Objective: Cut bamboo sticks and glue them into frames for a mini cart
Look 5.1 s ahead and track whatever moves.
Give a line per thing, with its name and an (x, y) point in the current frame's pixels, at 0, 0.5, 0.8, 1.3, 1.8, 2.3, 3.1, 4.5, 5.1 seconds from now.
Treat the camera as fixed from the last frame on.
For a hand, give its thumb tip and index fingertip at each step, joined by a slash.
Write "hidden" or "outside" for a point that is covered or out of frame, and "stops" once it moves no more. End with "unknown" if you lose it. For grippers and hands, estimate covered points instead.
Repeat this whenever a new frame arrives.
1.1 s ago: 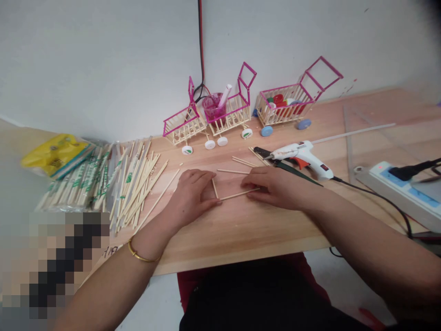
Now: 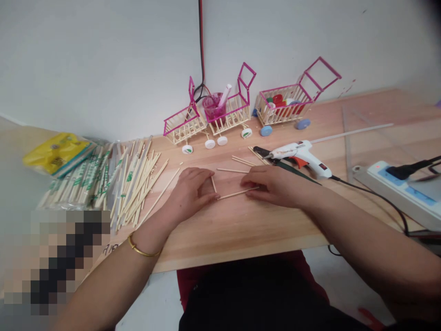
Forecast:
left hand: (219, 196)/(216, 174) (218, 194)/(215, 175) (217, 192)/(214, 174) (218, 194)/(215, 174) (218, 195)/(215, 174) (218, 195)/(215, 175) (218, 195)/(216, 174) (209, 180)/(206, 171) (209, 184)/(211, 183)
right hand: (250, 192)/(242, 189) (250, 192)/(244, 189) (250, 192)/(244, 189) (250, 192)/(244, 189) (248, 170)/(244, 164) (249, 173)/(241, 164) (250, 172)/(246, 172) (294, 128)/(279, 149) (248, 185)/(243, 187)

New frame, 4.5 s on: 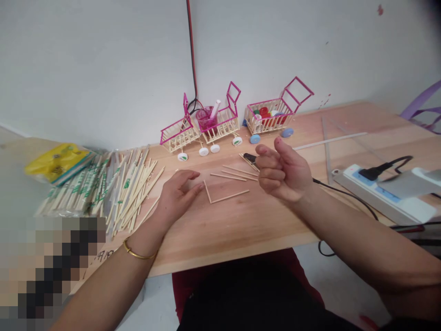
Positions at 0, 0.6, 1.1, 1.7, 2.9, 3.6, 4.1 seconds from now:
left hand: (202, 184)/(200, 177) (203, 188)/(204, 188) (209, 197)/(213, 198) (209, 195)/(214, 196) (207, 198)/(211, 200) (203, 194)/(207, 194) (204, 196)/(208, 196)
right hand: (273, 137)/(262, 155) (238, 188)/(234, 191) (232, 195)/(228, 197) (228, 197)/(226, 199) (222, 200)/(222, 203) (224, 200)/(225, 202) (225, 201)/(226, 201)

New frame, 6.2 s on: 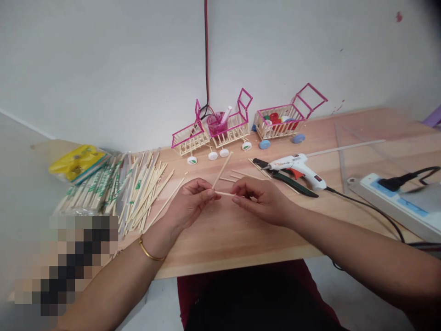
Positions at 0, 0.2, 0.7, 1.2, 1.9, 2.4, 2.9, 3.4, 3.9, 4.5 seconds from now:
L-shaped bamboo stick frame: (217, 181) (218, 183) (215, 184) (212, 193) (215, 197) (216, 195) (214, 189) (215, 193) (213, 195) (209, 192)
left hand: (215, 192)/(210, 190) (215, 196)/(214, 190) (214, 188)/(214, 192) (216, 195)/(219, 198) (219, 197)/(219, 189) (216, 195)/(214, 191) (208, 186)/(203, 180) (213, 190)/(207, 185) (213, 193)/(209, 189) (203, 185)/(200, 180)
right hand: (234, 199)/(233, 196) (236, 196)/(234, 195) (236, 194)/(235, 194) (236, 195)/(233, 196) (235, 202)/(235, 204) (233, 210)/(234, 210) (234, 208)/(235, 209) (234, 208)/(235, 209) (274, 164)/(276, 158) (289, 173)/(304, 165)

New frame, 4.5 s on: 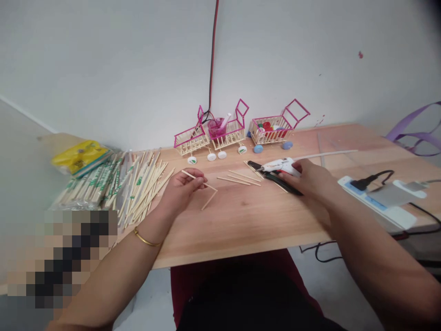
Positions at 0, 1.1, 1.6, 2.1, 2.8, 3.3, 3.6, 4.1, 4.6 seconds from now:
L-shaped bamboo stick frame: (209, 187) (202, 180) (204, 181) stops
white hot glue gun: (284, 166) (253, 178) (249, 180) (249, 181) (249, 181) (248, 181) (254, 168) (264, 166) (265, 169)
left hand: (204, 179)/(201, 176) (195, 171)/(191, 169) (196, 172)/(194, 170) (196, 172)/(194, 170) (198, 173)/(195, 171) (198, 173)/(195, 170) (199, 174)/(196, 172) (201, 176)/(198, 175) (202, 178)/(200, 177)
right hand: (279, 173)/(292, 168) (241, 192)/(247, 194) (238, 195)/(243, 194) (237, 195)/(241, 194) (238, 196)/(240, 194) (237, 196)/(237, 192) (245, 183)/(248, 185) (258, 175)/(262, 176) (260, 169)/(268, 170)

